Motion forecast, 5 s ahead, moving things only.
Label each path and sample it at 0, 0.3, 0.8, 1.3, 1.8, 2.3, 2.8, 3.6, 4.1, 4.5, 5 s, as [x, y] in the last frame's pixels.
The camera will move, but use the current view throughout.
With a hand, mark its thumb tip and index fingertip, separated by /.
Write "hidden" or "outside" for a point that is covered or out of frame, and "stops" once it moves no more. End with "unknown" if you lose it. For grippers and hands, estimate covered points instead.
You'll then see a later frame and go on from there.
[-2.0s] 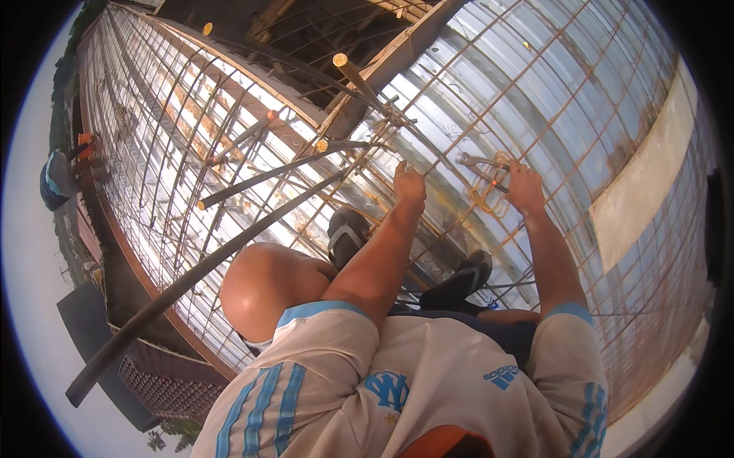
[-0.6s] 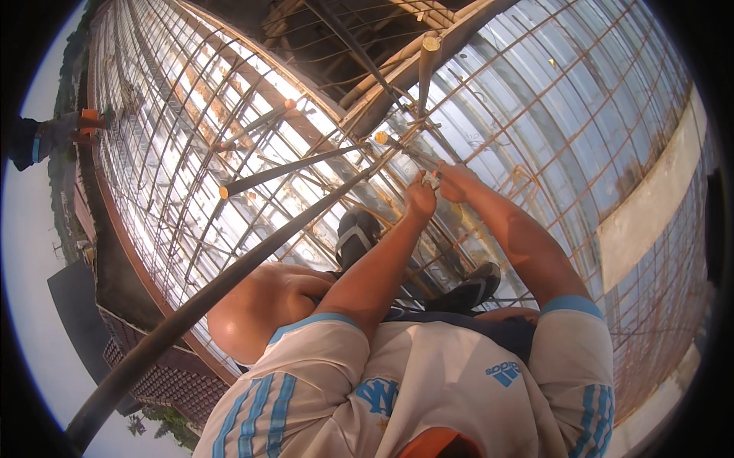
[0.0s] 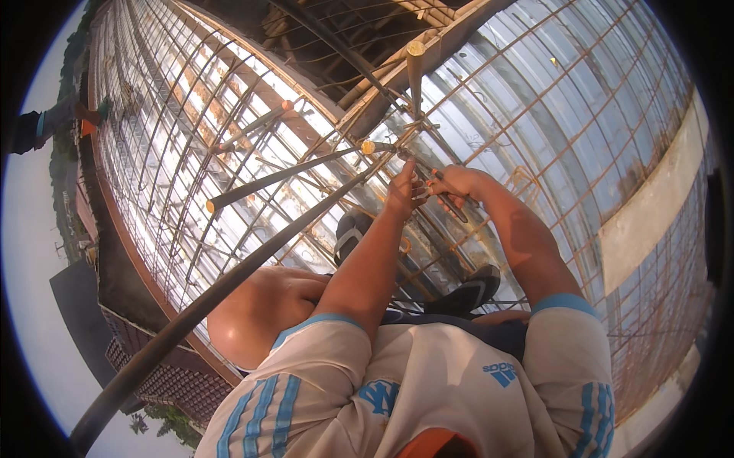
metal pincer pliers: [434, 185] [436, 181] [444, 158] [433, 182] [446, 157] [433, 187] [445, 162] [430, 190] [439, 180] [428, 193] [428, 194]
left hand: [410, 160]/[416, 175] [426, 152]/[429, 158] [422, 142]/[434, 146] [415, 152]/[424, 161] [419, 142]/[433, 142] [420, 153]/[426, 161] [425, 143]/[432, 145] [427, 157]/[427, 169] [432, 153]/[431, 161] [422, 158]/[427, 163] [419, 156]/[424, 163]
right hand: [432, 190]/[442, 200] [441, 189]/[444, 182] [464, 156]/[465, 149] [445, 205]/[448, 203] [470, 155]/[471, 154] [440, 207]/[447, 205] [463, 166]/[466, 162] [438, 205]/[441, 196] [448, 198]/[452, 190] [435, 203]/[430, 212] [436, 209]/[437, 216]

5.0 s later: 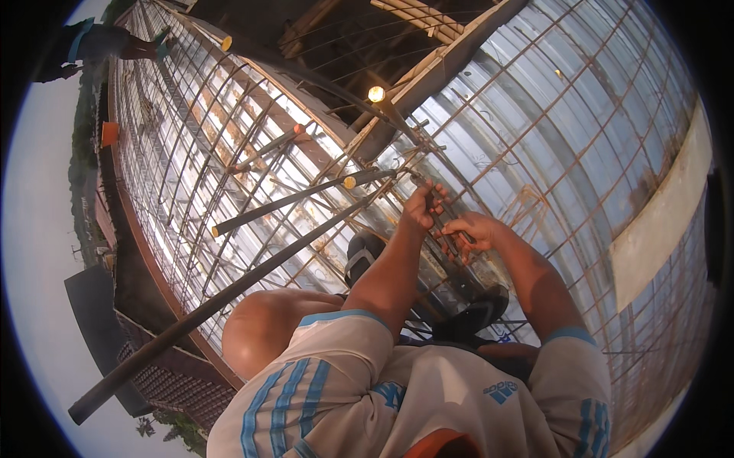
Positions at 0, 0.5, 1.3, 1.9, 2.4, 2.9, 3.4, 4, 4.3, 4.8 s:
metal pincer pliers: [436, 215] [465, 204] [487, 213] [500, 209] stops
thin tie wire: hidden hidden [552, 146] [545, 102] [612, 120] [566, 164] [571, 173] [586, 126] [559, 126] [583, 156]
left hand: [428, 177]/[433, 184] [454, 167]/[457, 170] [502, 187]/[492, 181] [504, 80]/[506, 82] [581, 57]/[588, 68] [544, 45]/[560, 61] [536, 55]/[550, 64] [516, 38]/[525, 49] [483, 31]/[492, 41] [545, 116]/[535, 96]
right hand: [442, 230]/[445, 236] [482, 193]/[479, 200] [558, 146]/[557, 158] [572, 129]/[570, 133] [625, 177]/[619, 181] [584, 203]/[580, 207] [598, 230]/[588, 241] [622, 183]/[610, 192] [602, 187]/[598, 195] [619, 216]/[619, 218]

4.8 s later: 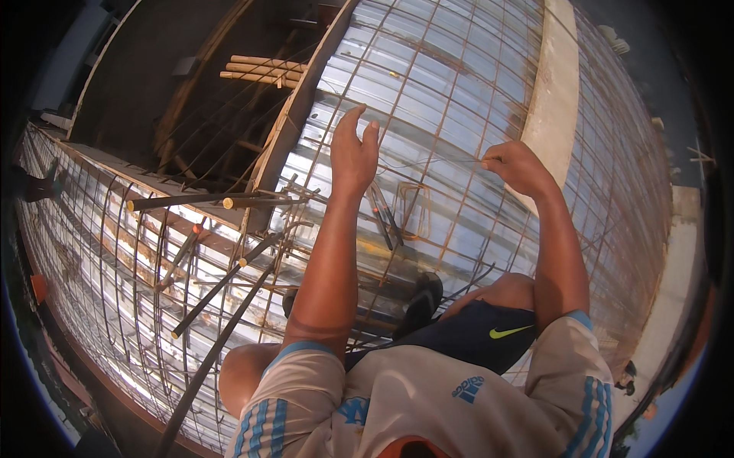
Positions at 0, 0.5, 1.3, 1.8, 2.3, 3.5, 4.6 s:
thin tie wire: [430, 137] [436, 153] [439, 164] [422, 177] [497, 328] hidden hidden
left hand: [379, 127]/[367, 113] [415, 162]/[412, 169] [408, 178]/[405, 183] [381, 183]/[382, 194] [486, 347]/[464, 338] unknown
right hand: [485, 164]/[488, 165] [471, 152]/[473, 157] [462, 153]/[465, 158] [463, 182]/[465, 185] [523, 334]/[521, 325] unknown

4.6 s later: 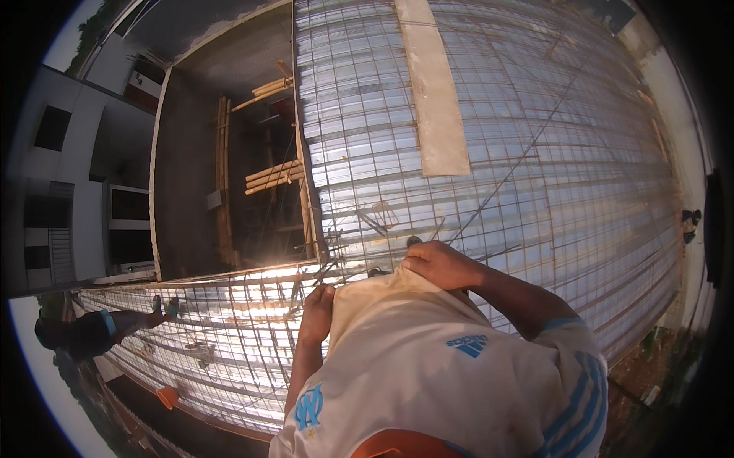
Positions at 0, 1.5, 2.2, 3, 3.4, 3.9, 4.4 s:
left hand: [333, 287]/[336, 291] [323, 314]/[329, 315] [278, 328]/[288, 333] [317, 358]/[329, 361] [312, 359]/[323, 367] outside/[216, 457] [204, 379]/[216, 375]
right hand: [407, 262]/[413, 268] [397, 268]/[400, 269] [464, 346]/[469, 339] [443, 342]/[436, 325] [463, 324]/[467, 316] [468, 286]/[468, 269] [471, 212]/[459, 227]

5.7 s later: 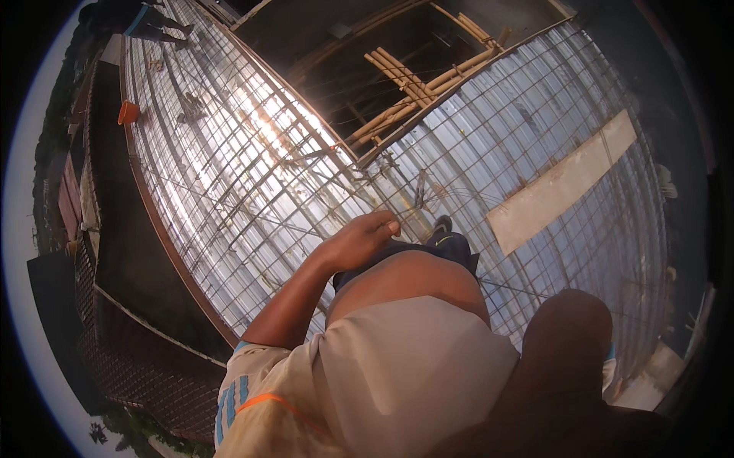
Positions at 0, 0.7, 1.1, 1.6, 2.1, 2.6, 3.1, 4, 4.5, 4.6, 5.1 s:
thin tie wire: hidden hidden hidden hidden hidden hidden [466, 269] [473, 229] [473, 230] [469, 242] [485, 223]
left hand: [396, 222]/[394, 233] [410, 213]/[408, 223] [386, 231]/[385, 247] [326, 250]/[325, 255] [299, 301]/[302, 307] [291, 299]/[290, 306] [327, 251]/[327, 254] [442, 246]/[445, 242] [441, 252]/[444, 249] [433, 249]/[435, 247] [440, 250]/[441, 253]
right hand: outside [429, 324]/[411, 304] [466, 285]/[450, 270] [476, 252]/[475, 263] [489, 316]/[485, 314] [472, 311]/[473, 313] [474, 279]/[479, 271] [502, 219]/[502, 215] [499, 215]/[502, 212] [502, 237]/[505, 234] [531, 197]/[533, 198]

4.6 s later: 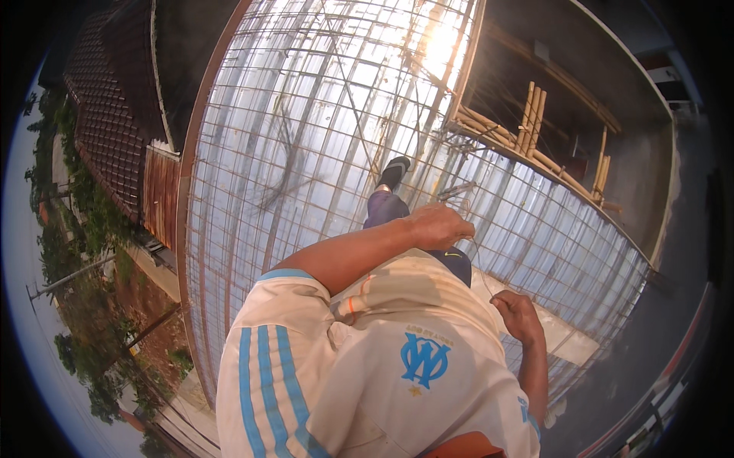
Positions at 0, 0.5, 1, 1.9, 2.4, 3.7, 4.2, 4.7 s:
thin tie wire: [483, 271] [503, 274] [508, 286] [467, 252] hidden [495, 203] [499, 194] [500, 188]
left hand: [461, 243]/[462, 243] [463, 249]/[457, 251] [457, 245]/[455, 243] [457, 240]/[454, 240] [378, 182]/[366, 176] [459, 106]/[451, 104] [458, 112]/[456, 109] [456, 115]/[455, 112]
right hand: [502, 297]/[502, 297] [539, 301]/[538, 302] [532, 316]/[531, 316] [474, 268]/[471, 268] [425, 288]/[421, 291] [494, 209]/[488, 210] [501, 201]/[494, 203] [498, 195]/[492, 197]

